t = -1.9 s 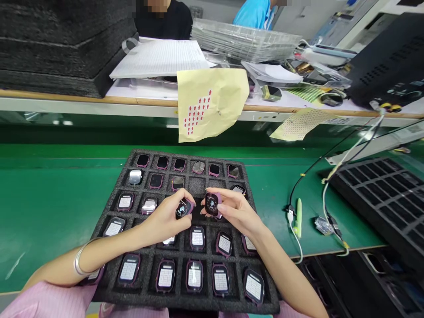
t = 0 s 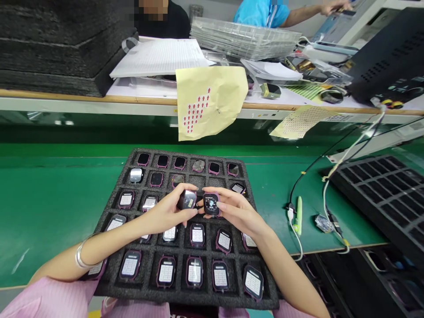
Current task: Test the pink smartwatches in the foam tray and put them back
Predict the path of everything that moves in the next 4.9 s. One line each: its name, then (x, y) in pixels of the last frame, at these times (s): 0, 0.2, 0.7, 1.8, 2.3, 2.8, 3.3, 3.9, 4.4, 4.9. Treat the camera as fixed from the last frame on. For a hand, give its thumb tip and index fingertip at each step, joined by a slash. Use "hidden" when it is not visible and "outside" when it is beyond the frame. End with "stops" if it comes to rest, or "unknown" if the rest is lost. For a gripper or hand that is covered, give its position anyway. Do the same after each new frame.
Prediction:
pink smartwatch: (189, 200) (192, 201) (194, 205) (195, 207) (180, 193) (166, 180) (170, 192) stops
pink smartwatch: (211, 204) (213, 201) (218, 203) (217, 183) hidden hidden hidden (213, 182) stops
pink smartwatch: (178, 181) (178, 181) (178, 181) (178, 181) (181, 183) (186, 186) (193, 190) (195, 191) stops
left hand: (195, 208)/(197, 192) (191, 203)/(200, 190) (193, 209)/(204, 194) (203, 215)/(204, 200) unknown
right hand: (217, 205)/(205, 189) (218, 200)/(209, 186) (220, 200)/(213, 184) (201, 183)/(197, 175) (182, 178)/(177, 171) unknown

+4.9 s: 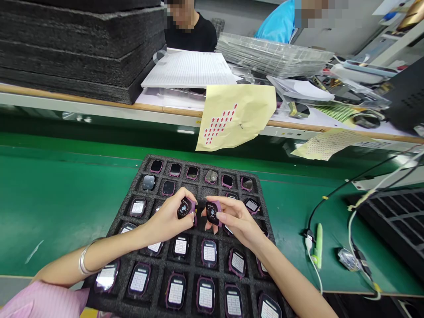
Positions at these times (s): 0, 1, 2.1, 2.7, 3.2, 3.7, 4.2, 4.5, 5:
pink smartwatch: (185, 208) (185, 206) (191, 204) (189, 203) (184, 193) (170, 189) (173, 206) (177, 195) (175, 197)
pink smartwatch: (168, 187) (168, 187) (168, 187) (168, 187) (175, 186) (184, 185) (194, 184) (206, 195) (202, 199)
left hand: (191, 213)/(195, 205) (192, 211)/(193, 203) (192, 207)/(200, 192) (197, 200)/(198, 192) (194, 199)/(193, 180) (176, 187)/(173, 174) (186, 209)/(184, 190) (189, 199)/(187, 184) (186, 202)/(185, 186)
right hand: (217, 215)/(207, 198) (220, 216)/(209, 200) (216, 206)/(211, 188) (211, 221)/(208, 191) (203, 217)/(194, 203) (171, 194)/(165, 189) (192, 185)/(187, 176) (204, 190)/(199, 185) (207, 200)/(198, 185)

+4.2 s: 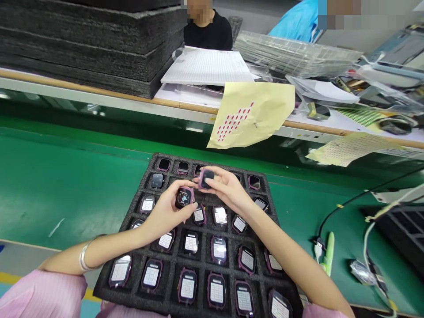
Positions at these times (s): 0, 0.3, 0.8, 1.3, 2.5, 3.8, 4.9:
pink smartwatch: (184, 198) (189, 189) (187, 190) (188, 196) (189, 198) (193, 193) (187, 197)
pink smartwatch: (206, 179) (217, 190) (213, 193) (213, 197) (212, 198) (218, 194) (215, 203)
left hand: (197, 202)/(196, 184) (201, 193)/(198, 178) (197, 196)/(196, 181) (194, 201)/(198, 193) (193, 202)/(198, 196) (193, 195)/(202, 182) (194, 204)/(195, 195)
right hand: (204, 180)/(199, 171) (215, 186)/(210, 181) (218, 195)/(209, 181) (217, 200)/(209, 186) (215, 200)/(209, 188) (220, 192)/(213, 179) (215, 210)/(210, 192)

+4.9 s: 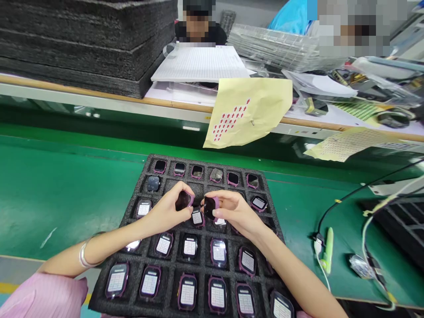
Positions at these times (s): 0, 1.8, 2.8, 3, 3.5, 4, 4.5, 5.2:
pink smartwatch: (184, 201) (184, 208) (190, 198) (191, 199) (192, 200) (192, 199) (192, 196) (192, 193)
pink smartwatch: (211, 207) (239, 223) (215, 200) (215, 199) (215, 201) (217, 202) (218, 197) (218, 197)
left hand: (190, 207)/(192, 198) (194, 213)/(190, 203) (191, 200)/(199, 186) (193, 201)/(200, 188) (196, 201)/(201, 190) (199, 198)/(199, 191) (200, 208)/(201, 187) (199, 200)/(202, 187)
right hand: (213, 214)/(206, 195) (221, 229)/(207, 204) (216, 198)/(208, 182) (216, 198)/(209, 182) (214, 199)/(209, 184) (220, 195)/(211, 182) (220, 200)/(215, 184) (248, 174)/(244, 169)

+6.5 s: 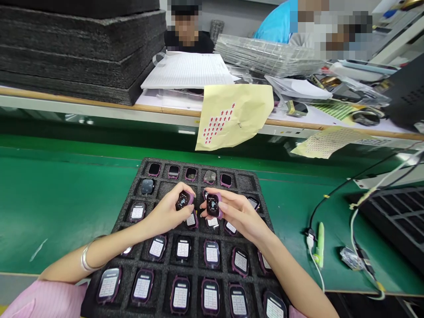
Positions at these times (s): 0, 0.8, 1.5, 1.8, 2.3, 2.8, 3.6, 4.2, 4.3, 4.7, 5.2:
pink smartwatch: (213, 205) (213, 205) (216, 210) (215, 207) (217, 200) (218, 202) (244, 180) stops
pink smartwatch: (226, 179) (226, 179) (226, 179) (226, 179) (226, 179) (226, 179) (226, 179) (223, 178) (222, 178) (210, 184) (209, 198)
left hand: (191, 206)/(192, 198) (192, 206)/(194, 198) (188, 207)/(191, 200) (196, 207)/(195, 190) (189, 198)/(194, 188) (189, 201)/(196, 188) (189, 200)/(194, 185) (188, 209)/(192, 198) (188, 208)/(192, 198) (194, 206)/(195, 185) (195, 204)/(196, 186)
right hand: (218, 203)/(207, 189) (219, 205)/(207, 189) (222, 210)/(210, 194) (222, 206)/(209, 190) (223, 202)/(213, 182) (221, 200)/(213, 183) (242, 185)/(241, 174) (218, 179)/(222, 179) (218, 177)/(222, 181) (223, 177)/(212, 170) (217, 199)/(209, 185)

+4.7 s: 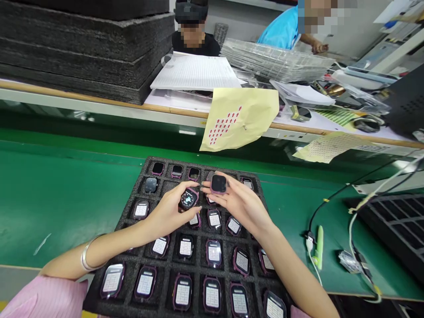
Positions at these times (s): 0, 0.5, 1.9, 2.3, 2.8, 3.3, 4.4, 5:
pink smartwatch: (219, 184) (219, 196) (224, 202) (226, 202) (224, 205) (221, 198) (222, 201) (227, 188)
left hand: (199, 206)/(200, 185) (200, 204)/(201, 186) (196, 206)/(204, 185) (195, 205)/(203, 187) (196, 206)/(203, 188) (194, 197)/(199, 183) (202, 196)/(203, 187) (201, 203)/(202, 188)
right hand: (229, 178)/(217, 171) (223, 199)/(215, 185) (222, 205)/(215, 191) (223, 204)/(217, 191) (224, 210)/(216, 194) (220, 195)/(213, 186) (226, 192)/(213, 186) (221, 193)/(221, 175)

